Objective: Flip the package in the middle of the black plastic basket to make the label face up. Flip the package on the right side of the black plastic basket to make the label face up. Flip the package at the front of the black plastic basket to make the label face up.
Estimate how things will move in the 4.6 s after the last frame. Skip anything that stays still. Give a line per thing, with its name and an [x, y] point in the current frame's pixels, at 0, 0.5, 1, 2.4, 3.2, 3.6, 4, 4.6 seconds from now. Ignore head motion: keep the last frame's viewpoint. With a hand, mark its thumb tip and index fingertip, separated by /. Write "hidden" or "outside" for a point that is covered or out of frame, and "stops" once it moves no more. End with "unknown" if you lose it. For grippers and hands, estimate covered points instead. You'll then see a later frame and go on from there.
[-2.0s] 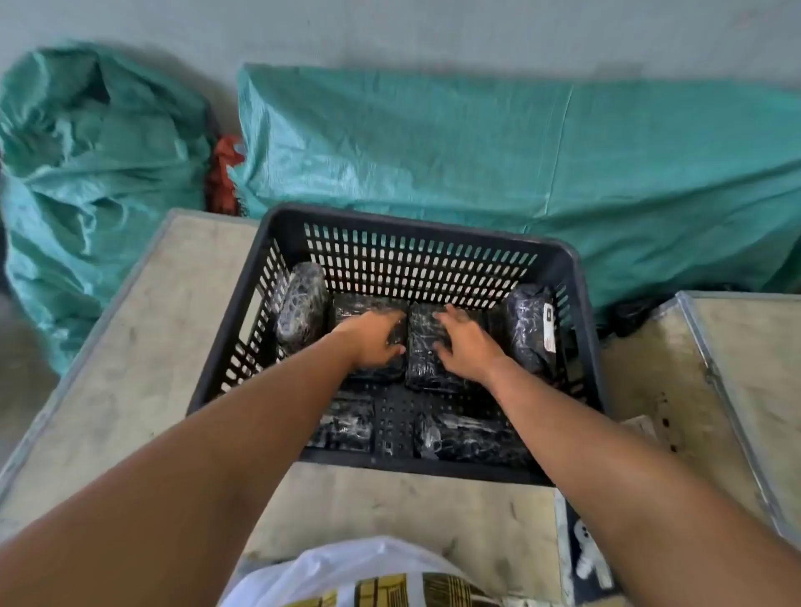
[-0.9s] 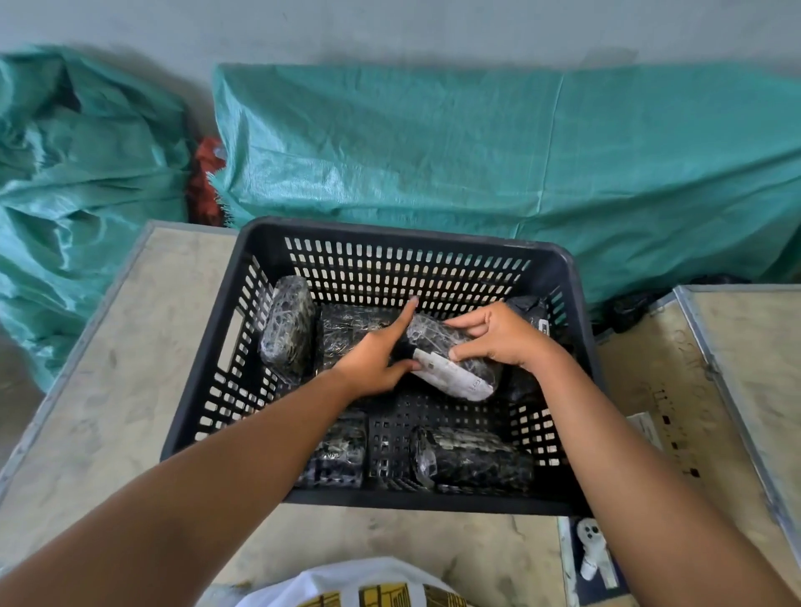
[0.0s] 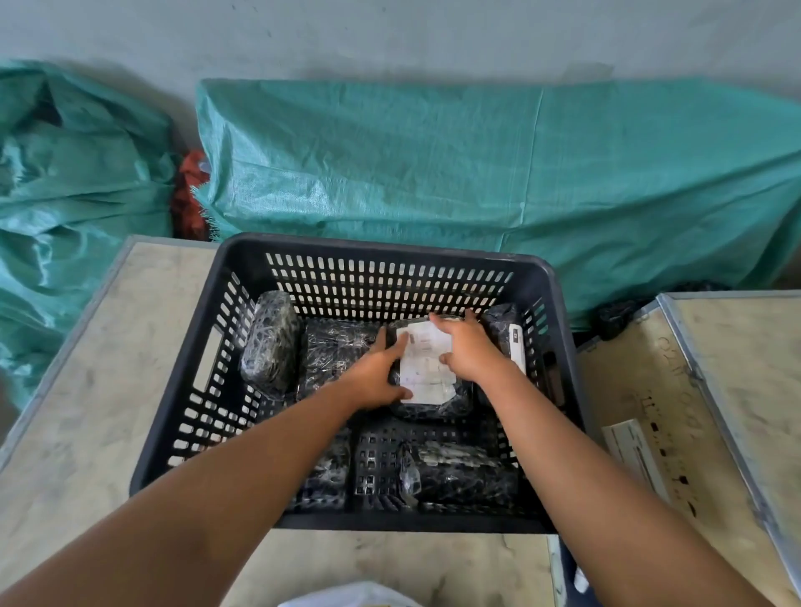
black plastic-wrapped package with white label: [503, 340] [503, 340] [503, 340] [474, 398] [444, 359] [433, 358] [439, 392] [471, 465]
black plastic-wrapped package with white label: [458, 476] [458, 476] [458, 476] [458, 476] [458, 476] [458, 476] [458, 476] [449, 444]
left hand: [408, 397]/[406, 329] [402, 406]/[404, 350] [402, 405]/[402, 353] [441, 363]/[430, 286] [416, 345]/[421, 309] [418, 364]/[413, 321] [415, 378]/[408, 335] [430, 475]/[431, 408]
right hand: [445, 361]/[433, 312] [454, 382]/[433, 323] [431, 353]/[426, 328] [490, 301]/[523, 264] [436, 381]/[461, 319] [430, 386]/[452, 330] [459, 405]/[457, 353] [466, 436]/[448, 407]

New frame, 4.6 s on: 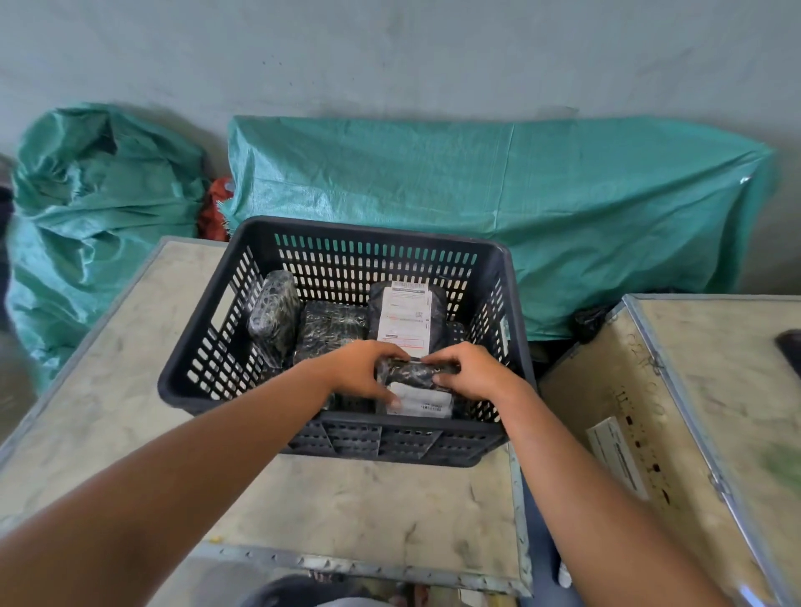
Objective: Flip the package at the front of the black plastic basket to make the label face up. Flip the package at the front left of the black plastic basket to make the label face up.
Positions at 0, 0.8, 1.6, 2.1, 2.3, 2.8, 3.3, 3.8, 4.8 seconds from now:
black plastic-wrapped package with white label: [418, 387] [404, 313] [413, 315] [412, 312] [410, 313] [419, 315] stops
black plastic-wrapped package with white label: [330, 335] [330, 335] [330, 335] [330, 335] [330, 335] [330, 335] [327, 331] [307, 325] [306, 262]
black plastic-wrapped package with white label: [273, 315] [273, 315] [273, 315] [273, 315] [273, 315] [273, 315] [265, 309] [259, 308] [222, 265]
left hand: [399, 406]/[405, 360] [379, 272]/[387, 249] [403, 328]/[395, 279] [402, 321]/[392, 283] [393, 318]/[385, 284] [263, 284]/[266, 251] [227, 313]/[234, 272] [226, 314]/[235, 274] [286, 264]/[271, 209]
right hand: [433, 381]/[420, 359] [422, 336]/[429, 289] [422, 320]/[436, 286] [404, 332]/[437, 288] [404, 331]/[435, 293] [299, 340]/[310, 295] [342, 374]/[314, 323] [316, 332]/[306, 299] [351, 243]/[360, 189]

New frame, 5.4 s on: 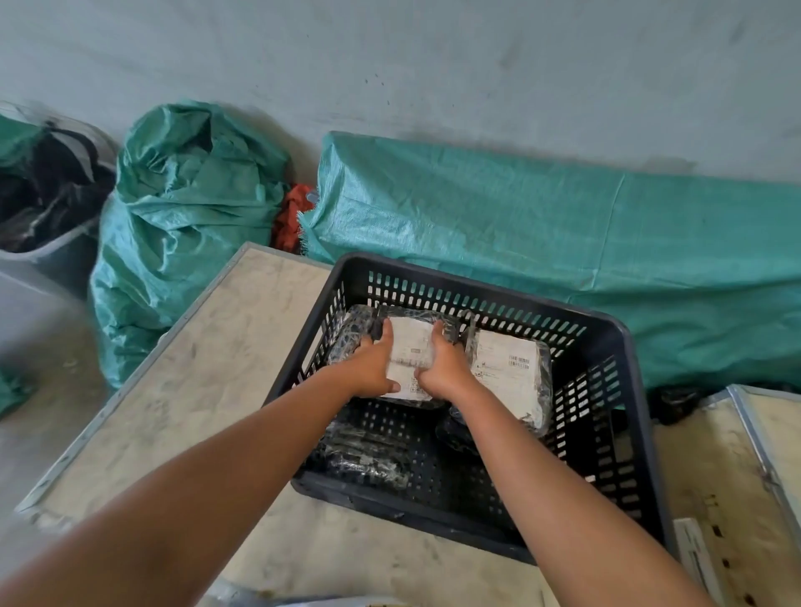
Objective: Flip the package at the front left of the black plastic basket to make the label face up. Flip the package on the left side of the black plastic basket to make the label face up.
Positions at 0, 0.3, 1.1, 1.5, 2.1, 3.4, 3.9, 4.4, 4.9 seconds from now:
black plastic-wrapped package with white label: [411, 357] [413, 359] [410, 374] [396, 408] stops
black plastic-wrapped package with white label: [349, 335] [349, 335] [349, 335] [349, 335] [326, 354] [418, 327] [411, 352] [415, 363] [409, 376]
left hand: [398, 392]/[385, 317] [397, 399]/[385, 330] [368, 400]/[395, 354] [376, 328]/[382, 284] [321, 349]/[325, 308] [382, 331]/[392, 298] [380, 365]/[398, 336] [378, 399]/[382, 341] [385, 389]/[368, 334]
right hand: [417, 374]/[438, 314] [413, 394]/[435, 327] [415, 406]/[430, 372] [383, 367]/[387, 337] [339, 381]/[357, 333] [451, 313]/[477, 256] [424, 373]/[456, 324] [422, 415]/[433, 352] [415, 401]/[427, 356]

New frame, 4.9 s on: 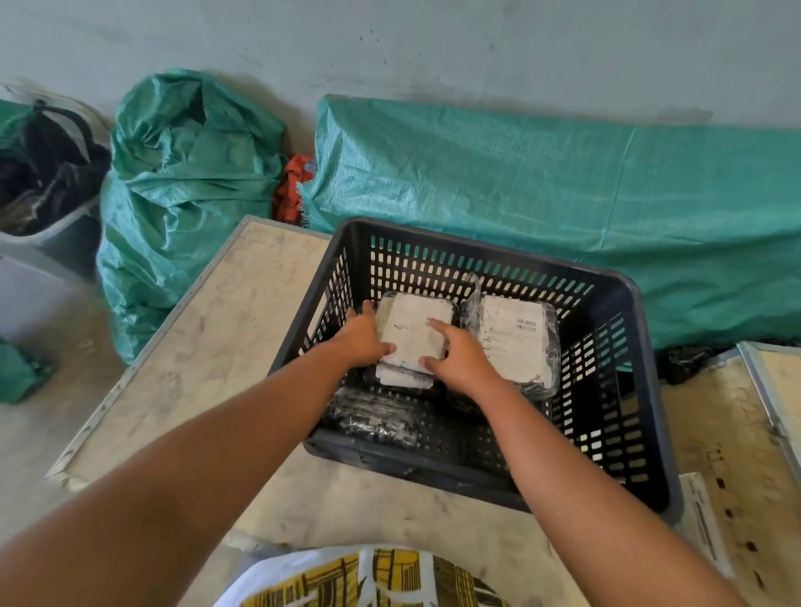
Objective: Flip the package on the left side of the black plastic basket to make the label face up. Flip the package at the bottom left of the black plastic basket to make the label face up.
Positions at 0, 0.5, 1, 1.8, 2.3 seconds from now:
black plastic-wrapped package with white label: [413, 332] [409, 354] stops
black plastic-wrapped package with white label: [374, 417] [381, 419] [386, 390] [423, 308] [423, 312]
left hand: [391, 353]/[372, 300] [336, 432]/[371, 415] [345, 387]/[378, 352] [389, 322]/[387, 257] [402, 321]/[394, 273]
right hand: [421, 363]/[432, 320] [403, 449]/[384, 407] [402, 406]/[397, 381] [438, 333]/[472, 279] [408, 354]/[451, 293]

